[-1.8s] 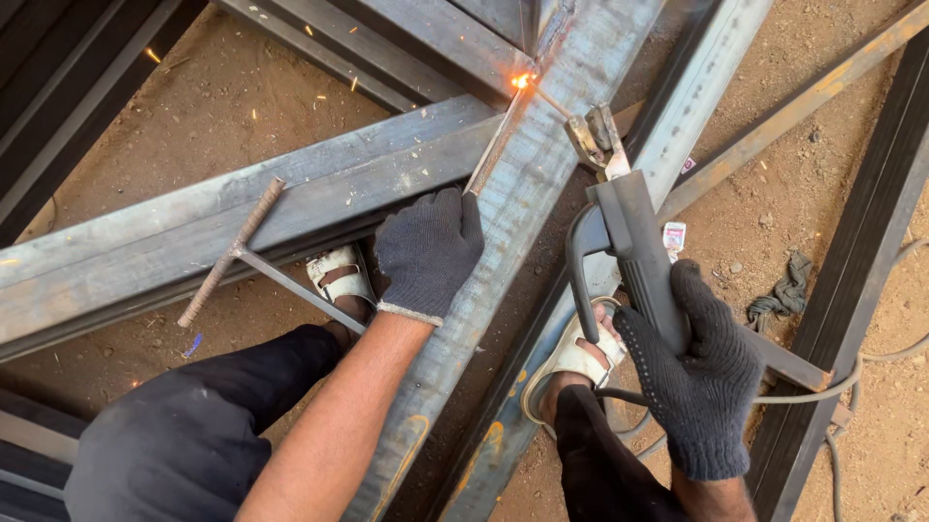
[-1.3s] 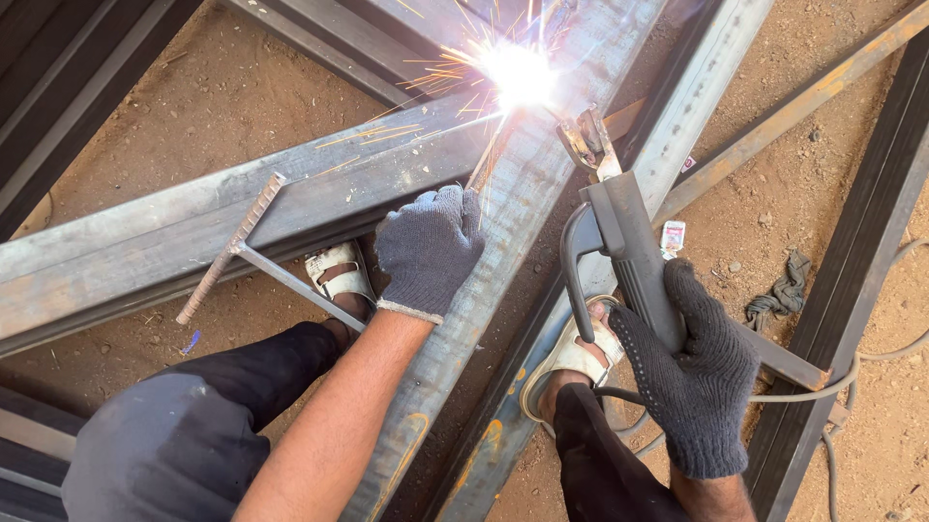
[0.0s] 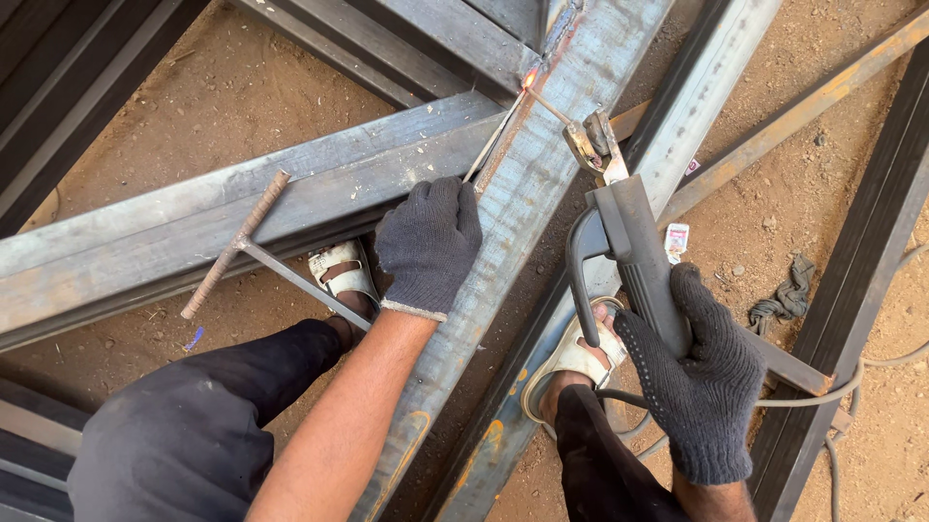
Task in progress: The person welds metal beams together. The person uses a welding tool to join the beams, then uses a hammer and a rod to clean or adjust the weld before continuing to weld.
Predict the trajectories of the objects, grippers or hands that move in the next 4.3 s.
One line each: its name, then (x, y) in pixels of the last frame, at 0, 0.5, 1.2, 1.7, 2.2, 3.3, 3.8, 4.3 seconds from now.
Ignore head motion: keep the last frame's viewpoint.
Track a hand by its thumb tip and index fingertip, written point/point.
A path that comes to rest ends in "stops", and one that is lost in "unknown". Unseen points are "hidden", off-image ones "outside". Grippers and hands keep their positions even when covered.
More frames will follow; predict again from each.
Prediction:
thin welding rod: (492, 139) (493, 140) (483, 153) (496, 141) (493, 148) (495, 150) (511, 148) (506, 143)
left hand: (468, 189)/(454, 198) (469, 189)/(454, 196) (469, 189)/(458, 196) (474, 188)/(459, 200) (474, 190)/(463, 196) (481, 201)/(467, 204) (491, 206)/(476, 210) (489, 204)/(474, 203)

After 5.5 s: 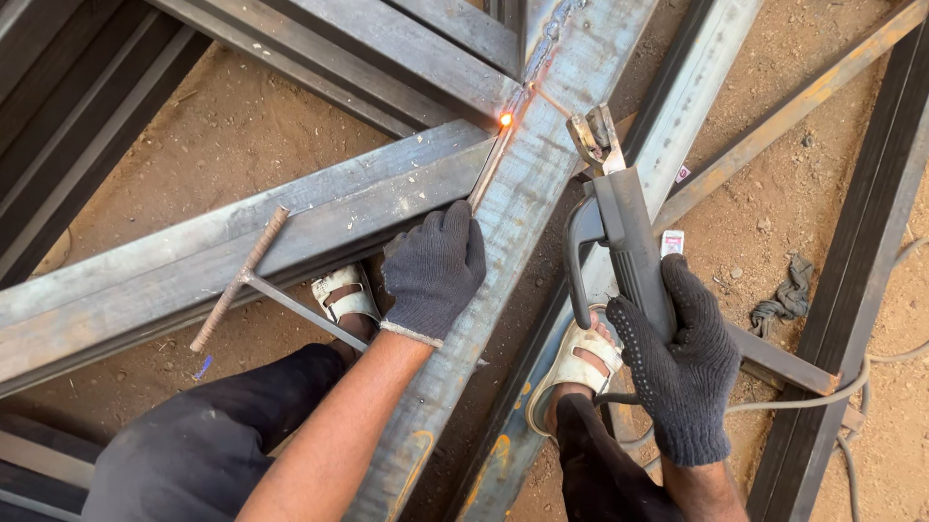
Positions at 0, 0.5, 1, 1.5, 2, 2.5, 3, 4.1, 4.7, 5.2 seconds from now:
grey electrode holder with cable: (629, 228) (626, 223) (647, 260) (274, 388) (241, 407) (264, 393) (275, 392) (274, 379) (279, 383) (271, 377)
thin welding rod: (489, 164) (488, 161) (437, 175) (275, 228) outside (52, 312) (95, 308) (89, 294) (109, 297) (99, 294)
T-shaped metal chipping hammer: (279, 296) (279, 296) (279, 296) (279, 296) (391, 347) (500, 252) (754, 198) (664, 182) (678, 180) (657, 188)
left hand: (474, 225)/(463, 213) (475, 222)/(464, 214) (430, 241)/(423, 233) (214, 460)/(239, 427) (93, 413)/(146, 394) (129, 395)/(170, 382) (150, 386)/(191, 373) (152, 372)/(191, 359) (162, 374)/(195, 362) (153, 367)/(187, 357)
right hand: (619, 312)/(668, 266) (615, 305)/(665, 261) (649, 353)/(706, 299) (333, 514)/(391, 399) (375, 428)/(404, 371) (513, 372)/(512, 354) (671, 295)/(673, 287) (642, 271)/(648, 272) (636, 278)/(642, 277) (629, 283)/(631, 279)

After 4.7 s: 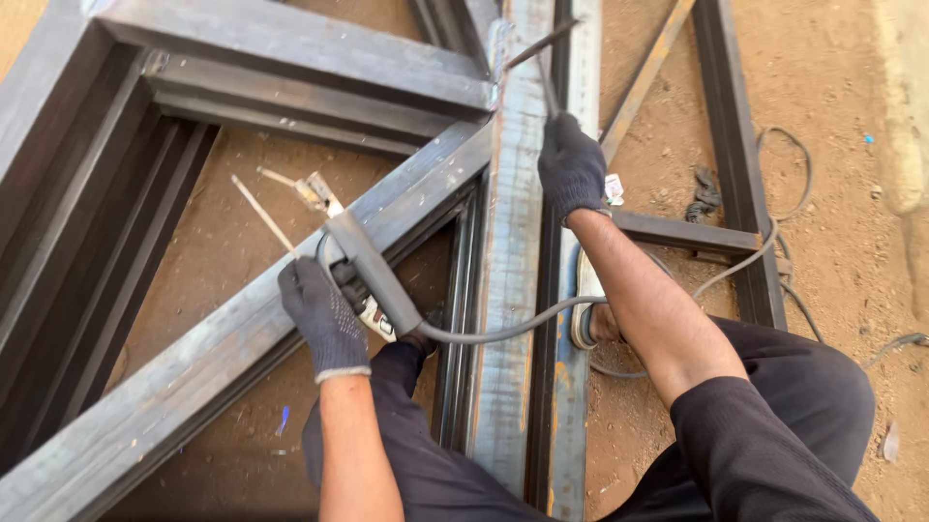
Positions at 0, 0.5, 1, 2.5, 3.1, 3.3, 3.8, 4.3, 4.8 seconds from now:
grey electrode holder with cable: (363, 258) (357, 254) (356, 254) (355, 253) (365, 244) (380, 236) (628, 124) (591, 150) (594, 136)
thin welding rod: (264, 215) (259, 213) (255, 211) (254, 209) (266, 194) (270, 197) (547, 160) stops
T-shaped metal chipping hammer: (547, 75) (535, 80) (538, 92) (464, 191) (410, 221) (427, 222) stops
left hand: (299, 257)/(312, 256) (293, 253)/(307, 252) (291, 254)/(305, 254) (295, 253)/(307, 251) (304, 244)/(316, 243) (319, 243)/(333, 238) (554, 210)/(549, 199) (568, 188)/(586, 190) (569, 186)/(593, 184)
right hand: (543, 128)/(549, 132) (536, 126)/(541, 131) (536, 137)/(542, 138) (479, 220)/(488, 236) (428, 253)/(451, 231) (429, 288)/(438, 222) (627, 173)/(642, 148) (606, 210)/(629, 166) (601, 197)/(623, 153)

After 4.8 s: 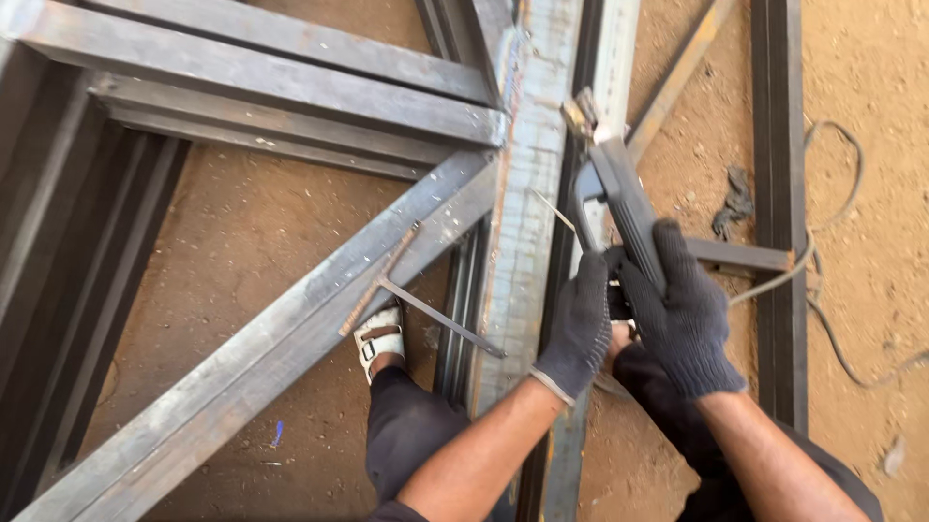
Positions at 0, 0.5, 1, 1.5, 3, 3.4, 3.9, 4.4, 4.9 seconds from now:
grey electrode holder with cable: (624, 196) (595, 197) (592, 199) (602, 190) (596, 201) stops
thin welding rod: (557, 215) (543, 223) (540, 225) hidden (539, 229) stops
left hand: (587, 252)/(615, 240) (576, 251)/(610, 253) (573, 254)/(604, 258) (577, 249)/(610, 250) (577, 258)/(605, 260) stops
right hand: (626, 272)/(659, 221) (598, 268)/(631, 225) (596, 271)/(627, 227) (602, 265)/(635, 222) (601, 275)/(632, 229) stops

